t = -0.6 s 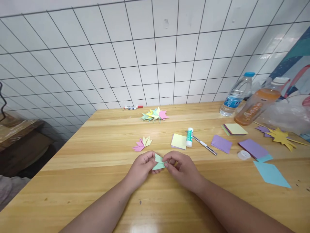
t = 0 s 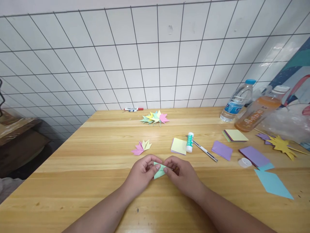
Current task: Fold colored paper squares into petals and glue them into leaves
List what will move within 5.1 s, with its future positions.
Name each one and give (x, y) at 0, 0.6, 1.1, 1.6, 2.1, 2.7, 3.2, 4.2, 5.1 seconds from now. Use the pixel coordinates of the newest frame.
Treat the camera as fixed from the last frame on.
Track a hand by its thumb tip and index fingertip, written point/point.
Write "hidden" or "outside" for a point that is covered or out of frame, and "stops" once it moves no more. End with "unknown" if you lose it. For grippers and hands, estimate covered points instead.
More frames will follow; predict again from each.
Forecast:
light green folded paper petal: (159, 170) (159, 161) (159, 160) (165, 172) (163, 173) (163, 175) (163, 166) (163, 165) (162, 160)
left hand: (161, 165)/(161, 164) (159, 162)/(159, 164) (158, 160)/(158, 164) (163, 170)/(164, 177) (162, 166)/(162, 175) (163, 170)/(162, 181) (161, 164)/(161, 168) (163, 168)/(161, 174) (161, 166)/(158, 172)
right hand: (165, 168)/(164, 169) (166, 166)/(166, 171) (167, 165)/(167, 170) (167, 168)/(164, 168) (168, 168)/(164, 170) (165, 169)/(167, 173) (165, 167)/(166, 171) (167, 166)/(166, 152) (165, 169)/(160, 170)

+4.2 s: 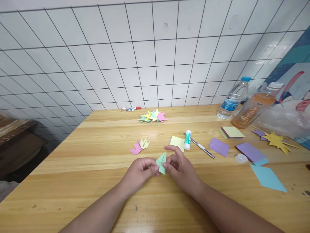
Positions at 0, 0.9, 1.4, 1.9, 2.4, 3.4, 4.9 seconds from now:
left hand: (161, 166)/(159, 173) (159, 164)/(157, 171) (161, 166)/(158, 173) (161, 167)/(158, 174) (161, 166)/(160, 173) (161, 166)/(160, 173) (159, 162)/(159, 164)
right hand: (165, 164)/(164, 150) (163, 167)/(158, 168) (162, 167)/(165, 167) (163, 167)/(168, 157) (161, 167)/(164, 166) (163, 166)/(166, 168) (164, 169)/(163, 163)

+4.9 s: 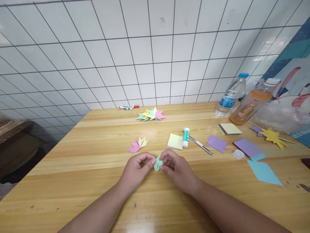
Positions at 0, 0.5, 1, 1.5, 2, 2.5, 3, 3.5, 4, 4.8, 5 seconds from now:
light green folded paper petal: (158, 163) (158, 162) (159, 162) (159, 163) (160, 164) (158, 161) (156, 157) stops
left hand: (157, 160)/(157, 162) (157, 161)/(157, 165) (159, 163)/(158, 167) (158, 161)/(157, 165) (159, 164)/(160, 168) (158, 161)/(157, 162) (156, 158)/(154, 158) (157, 160)/(155, 156) (157, 161)/(157, 155) (159, 163)/(158, 156) (159, 166)/(158, 156)
right hand: (162, 166)/(162, 161) (162, 165)/(159, 160) (163, 159)/(159, 162) (164, 169)/(158, 162) (162, 170)/(158, 160) (163, 163)/(160, 160) (167, 166)/(156, 162) (163, 164)/(159, 166) stops

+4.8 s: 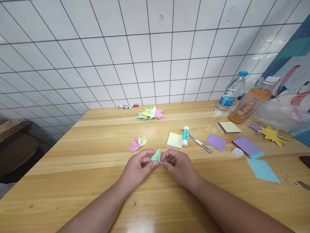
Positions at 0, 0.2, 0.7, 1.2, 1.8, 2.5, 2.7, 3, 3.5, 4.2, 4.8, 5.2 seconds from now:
light green folded paper petal: (157, 156) (157, 157) (157, 157) (157, 158) (156, 157) (155, 159) (156, 160) (155, 157) (156, 162) (157, 164) (156, 158) (158, 160)
left hand: (158, 162)/(157, 155) (158, 164)/(158, 154) (158, 163)/(159, 156) (158, 164)/(158, 155) (159, 163)/(158, 158) (160, 163)/(159, 160) (160, 163)/(159, 159) (158, 163)/(157, 151) (158, 166)/(158, 148) (158, 168)/(156, 144) (154, 157)/(151, 143) (159, 163)/(156, 165)
right hand: (162, 163)/(162, 162) (162, 164)/(161, 162) (160, 164)/(160, 157) (160, 163)/(162, 164) (160, 162)/(163, 162) (161, 161)/(159, 162) (162, 159)/(160, 162) (160, 161)/(157, 158) (160, 166)/(160, 166) (164, 156)/(162, 159) (161, 164)/(164, 168) (159, 166)/(159, 154)

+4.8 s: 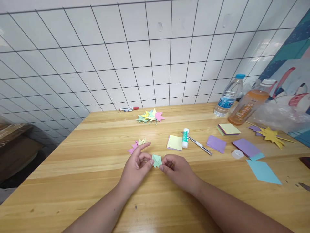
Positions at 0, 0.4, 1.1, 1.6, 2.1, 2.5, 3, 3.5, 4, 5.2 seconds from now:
light green folded paper petal: (157, 161) (159, 163) (160, 168) (160, 171) (158, 165) (155, 163) (156, 165) stops
left hand: (154, 160)/(151, 145) (160, 165)/(157, 168) (161, 166)/(160, 168) (161, 169)/(161, 171) (158, 162)/(157, 162) (156, 157)/(156, 160) (158, 160)/(159, 158) (157, 160)/(157, 160) (159, 165)/(161, 160) (160, 166)/(159, 152)
right hand: (162, 167)/(164, 171) (160, 169)/(159, 156) (164, 161)/(161, 159) (161, 168)/(161, 167) (166, 161)/(162, 162) (167, 164)/(156, 160) (163, 164)/(159, 166) (164, 165)/(157, 155) (163, 164)/(159, 164) (164, 165)/(160, 165)

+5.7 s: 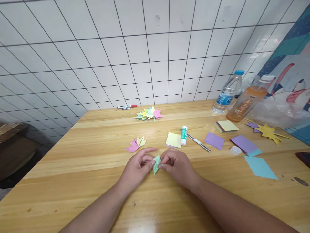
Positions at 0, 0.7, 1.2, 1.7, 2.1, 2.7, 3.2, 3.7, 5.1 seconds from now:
light green folded paper petal: (156, 164) (154, 163) (154, 163) (154, 164) (154, 161) (155, 158) (155, 158) (155, 157) (155, 163)
left hand: (157, 161)/(156, 151) (157, 160)/(157, 162) (156, 158)/(157, 162) (156, 159)/(156, 164) (160, 166)/(157, 167) (159, 165)/(158, 165) (159, 163)/(160, 165) (158, 162)/(158, 163) (160, 166)/(159, 169)
right hand: (160, 165)/(163, 166) (161, 160)/(156, 162) (158, 164)/(159, 165) (159, 164)/(157, 163) (161, 165)/(159, 164) (160, 160)/(159, 160) (160, 161)/(162, 162) (162, 155)/(160, 153) (159, 160)/(160, 161)

